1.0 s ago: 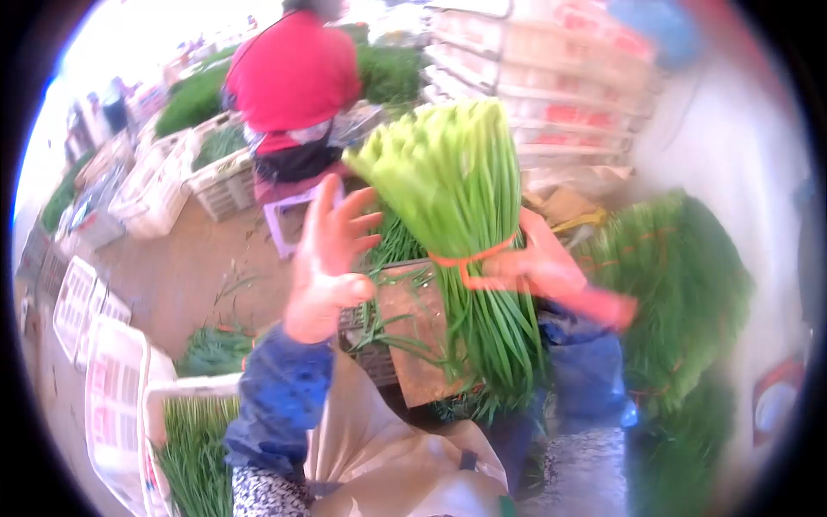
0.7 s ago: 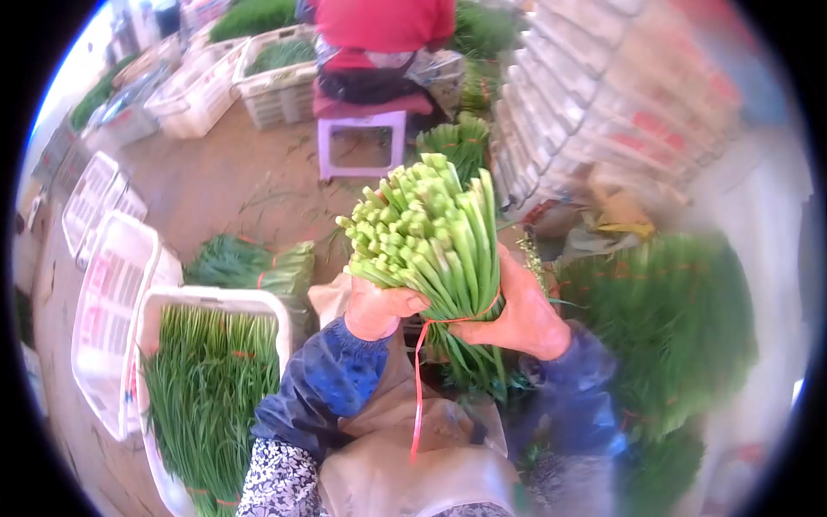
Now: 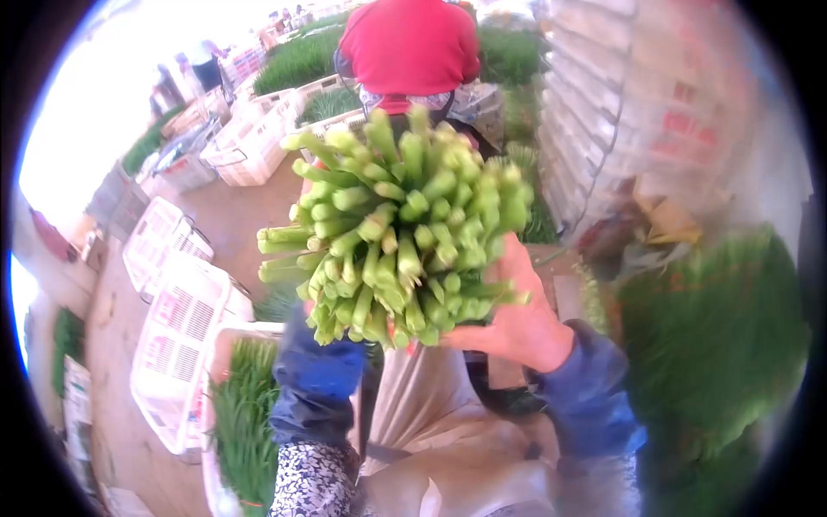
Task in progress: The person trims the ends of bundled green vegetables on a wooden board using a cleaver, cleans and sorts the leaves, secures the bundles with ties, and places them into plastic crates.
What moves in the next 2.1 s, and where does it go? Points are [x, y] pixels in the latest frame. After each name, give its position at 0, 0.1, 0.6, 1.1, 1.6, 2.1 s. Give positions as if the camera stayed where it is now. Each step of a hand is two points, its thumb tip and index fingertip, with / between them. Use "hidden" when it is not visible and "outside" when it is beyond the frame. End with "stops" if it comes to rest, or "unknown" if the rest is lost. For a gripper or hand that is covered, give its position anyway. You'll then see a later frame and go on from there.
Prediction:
tied bundle of green vegetable stalks: [398, 235] [423, 285] [463, 354] [458, 359] [479, 366] [469, 360]
left hand: [412, 317]/[368, 171] [404, 351]/[398, 205] [450, 393]/[420, 315] [456, 376]/[411, 314] [457, 386]/[437, 330] [455, 385]/[434, 320]
right hand: [439, 332]/[486, 215] [441, 359]/[477, 250] [469, 400]/[494, 341] [523, 354]/[521, 339] [511, 362]/[508, 354] [536, 346]/[536, 342]

